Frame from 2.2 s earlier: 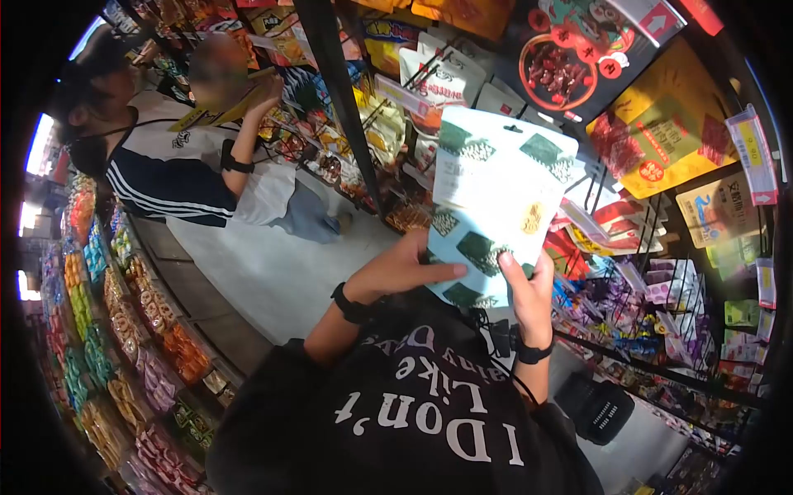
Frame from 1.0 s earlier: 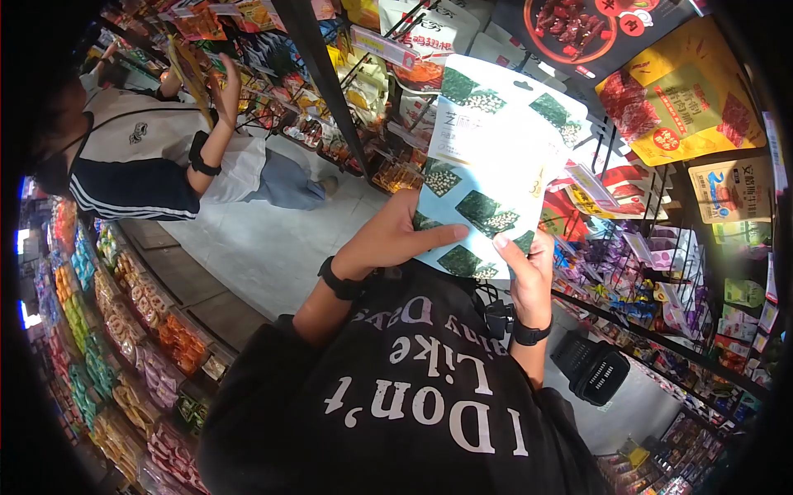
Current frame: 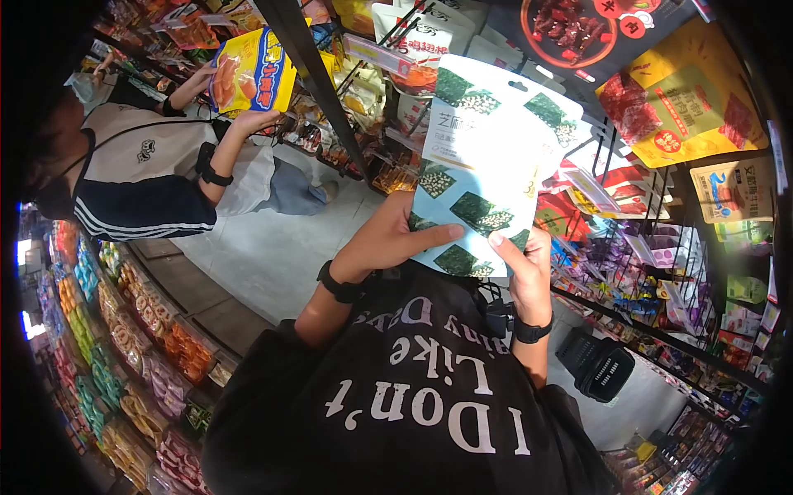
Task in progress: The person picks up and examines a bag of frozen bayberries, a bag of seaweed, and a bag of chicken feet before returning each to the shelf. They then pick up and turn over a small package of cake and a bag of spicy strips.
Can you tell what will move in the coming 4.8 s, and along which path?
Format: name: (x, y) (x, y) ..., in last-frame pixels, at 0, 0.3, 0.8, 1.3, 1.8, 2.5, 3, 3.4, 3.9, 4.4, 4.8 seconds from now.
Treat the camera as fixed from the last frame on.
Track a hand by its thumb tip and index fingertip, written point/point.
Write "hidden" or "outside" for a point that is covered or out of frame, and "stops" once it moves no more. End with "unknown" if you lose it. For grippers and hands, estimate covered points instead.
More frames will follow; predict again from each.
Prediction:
light blue seaweed snack bag: (488, 168) (482, 167) (479, 164) (473, 162) (450, 153) (428, 161) (422, 163) (345, 178) (330, 171) (340, 173) (373, 198)
left hand: (458, 235)/(464, 221) (454, 232)/(461, 216) (448, 232)/(456, 215) (449, 228)/(455, 212) (422, 215)/(422, 176) (385, 208)/(362, 150) (376, 236)/(357, 170) (302, 214)/(364, 188) (263, 202)/(308, 174) (269, 215)/(326, 187) (363, 258)/(373, 184)
right hand: (493, 236)/(488, 233) (489, 235)/(484, 231) (485, 233)/(479, 230) (483, 229)/(480, 219) (463, 230)/(467, 203) (450, 230)/(454, 206) (456, 230)/(457, 208) (413, 306)/(398, 247) (426, 249)/(413, 235) (437, 242)/(423, 231) (466, 248)/(452, 209)

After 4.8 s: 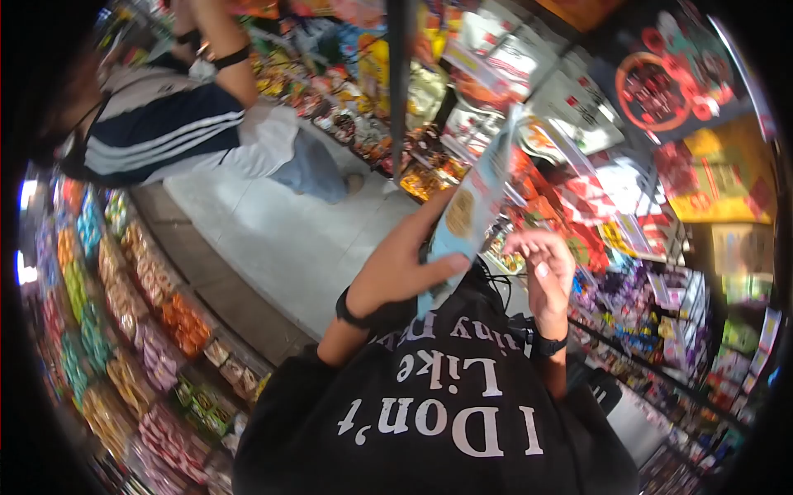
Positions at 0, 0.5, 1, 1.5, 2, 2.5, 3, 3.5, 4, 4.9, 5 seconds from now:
light blue seaweed snack bag: (471, 208) (567, 272) (602, 316) (590, 327) (600, 306) (597, 300) (592, 310) (594, 306) (598, 301) (599, 290) (601, 290)
left hand: (460, 265)/(464, 193) (511, 311)/(535, 238) (562, 325)/(588, 300) (580, 348)/(587, 330) (573, 353)/(571, 339) (580, 310)/(586, 289) (595, 303)/(596, 291) (597, 295)/(593, 297) (600, 287)/(597, 290) (598, 285)/(594, 271) (601, 289)/(595, 277)
right hand: (542, 268)/(529, 230) (594, 333)/(575, 264) (609, 336)/(608, 327) (599, 327)/(599, 324) (606, 309)/(605, 307) (602, 304)/(599, 305) (597, 311)/(596, 305) (596, 309)/(598, 304) (602, 306)/(605, 298) (610, 299)/(600, 293) (610, 298)/(594, 291)

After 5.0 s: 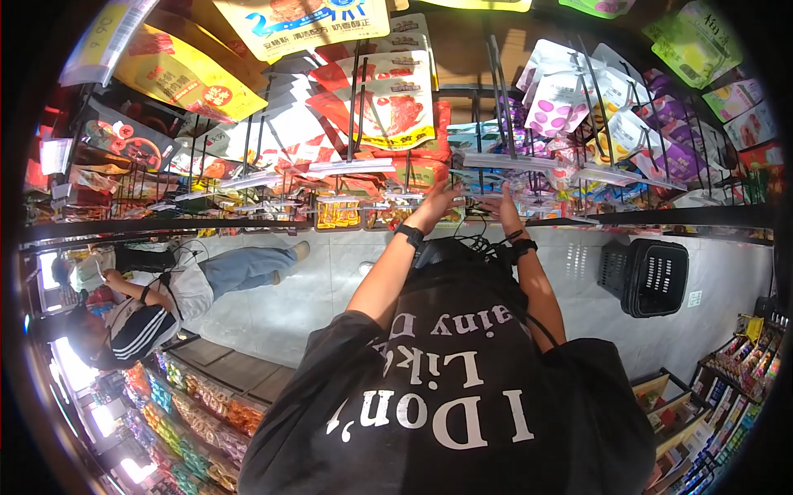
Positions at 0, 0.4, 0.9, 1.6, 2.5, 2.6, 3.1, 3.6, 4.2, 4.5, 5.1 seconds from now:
light blue seaweed snack bag: (475, 187) (471, 185) (465, 170) hidden hidden hidden hidden hidden hidden hidden hidden
small green cake packet: hidden hidden hidden hidden hidden hidden hidden hidden (269, 470) (270, 471) (245, 484)
left hand: (457, 190)/(455, 180) (451, 182)/(455, 182) (455, 189)/(459, 195) (404, 262)/(412, 251) (297, 299)/(301, 283) (285, 305)/(287, 290) (257, 363)/(253, 355) (261, 418)/(263, 417) (295, 471)/(297, 469) (296, 476)/(298, 474) (250, 484)/(255, 482)
right hand: (502, 182)/(485, 190) (505, 174)/(481, 174) (506, 166)/(484, 156) (506, 195)/(480, 192) (378, 205)/(376, 209) (352, 207)/(351, 211) (264, 247)/(267, 250) (235, 325)/(239, 326) (264, 467)/(262, 469) (268, 466)/(267, 468) (240, 483)/(241, 483)

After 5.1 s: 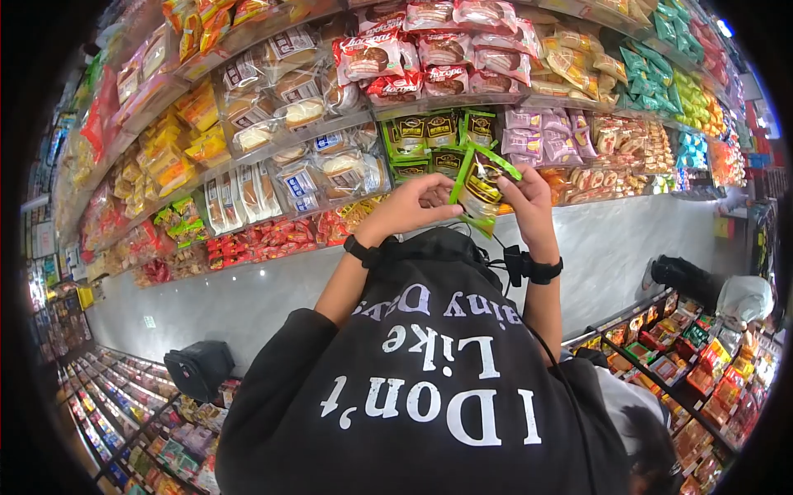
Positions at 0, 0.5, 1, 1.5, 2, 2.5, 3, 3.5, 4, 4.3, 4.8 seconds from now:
small green cake packet: (483, 187) (488, 208) (562, 183) (562, 180) (539, 181) (542, 190) (537, 189) stops
red and white price tag: hidden hidden hidden hidden hidden hidden (436, 182) (467, 220) (466, 224) (464, 220) (463, 218)
left hand: (458, 210)/(455, 194) (470, 237)/(463, 238) (483, 239)/(475, 237) (433, 209)/(426, 201) (407, 188)/(404, 180) (410, 194)/(408, 184) (429, 188)/(427, 184) (456, 199)/(464, 207) (451, 193)/(466, 214) (446, 188)/(464, 207) (446, 187)/(464, 202)
right hand: (501, 181)/(502, 174) (490, 226)/(484, 215) (562, 200)/(557, 191) (568, 192)/(565, 176) (539, 194)/(536, 178) (542, 201)/(537, 189) (537, 200)/(533, 189) (536, 213)/(536, 193) stops

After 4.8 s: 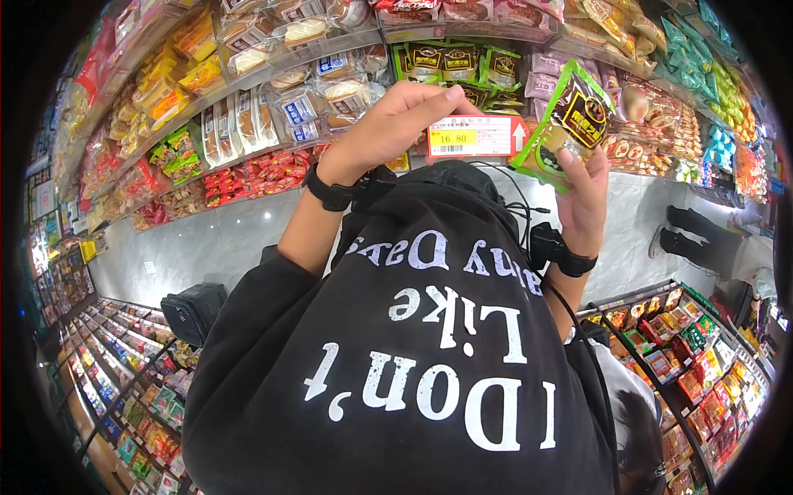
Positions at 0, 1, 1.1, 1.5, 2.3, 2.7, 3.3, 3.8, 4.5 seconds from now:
small green cake packet: (566, 125) (583, 136) (586, 137) (586, 143) (585, 142) (583, 138) (583, 145) (578, 131) (489, 108)
left hand: (458, 94)/(480, 120) (419, 116)/(416, 117) (420, 123)/(415, 122) (427, 121)/(424, 116) (427, 121)/(422, 119) (426, 123)/(422, 121) (423, 121)/(422, 117) (426, 129)/(419, 123) (474, 119)/(470, 117)
right hand: (562, 151)/(563, 125) (582, 155)/(585, 133) (584, 155)/(587, 134) (586, 161)/(589, 140) (586, 160)/(586, 139) (584, 154)/(584, 136) (586, 157)/(584, 142) (574, 148)/(575, 131) (484, 122)/(501, 90)

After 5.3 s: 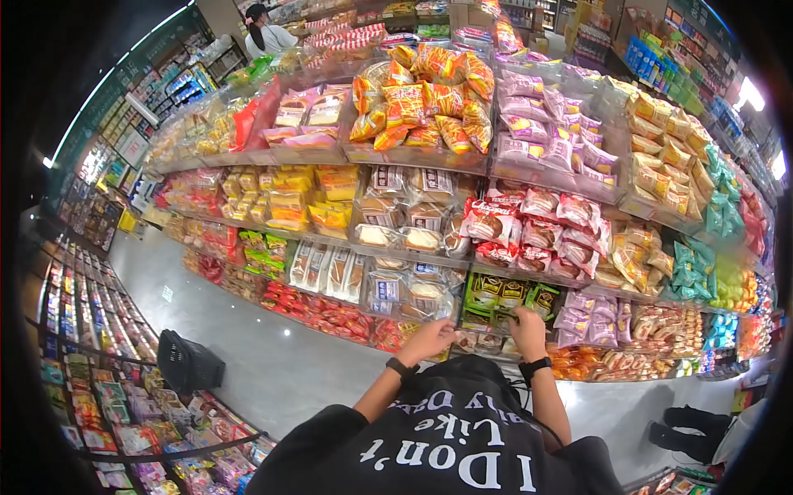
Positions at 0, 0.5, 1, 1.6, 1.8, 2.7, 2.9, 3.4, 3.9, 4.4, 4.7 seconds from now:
small green cake packet: (511, 318) (510, 324) (537, 330) (537, 330) (537, 330) hidden hidden hidden hidden hidden hidden
left hand: (458, 334)/(454, 327) (425, 286)/(419, 279) (421, 252)/(408, 231) (403, 295)/(392, 277) (398, 318)/(391, 304) (471, 353)/(470, 346) (480, 361)/(478, 354) (486, 366)/(485, 357) (449, 369)/(451, 361) (441, 434)/(449, 425) (415, 490)/(425, 484)
right hand: (513, 320)/(514, 316) (509, 335)/(513, 320) (522, 348)/(526, 340) (544, 351)/(551, 343) (588, 338)/(598, 340) (598, 337)/(604, 338) (596, 338)/(602, 337) (546, 422)/(543, 423) (392, 478)/(390, 474) (360, 477)/(361, 471) outside/(343, 494)

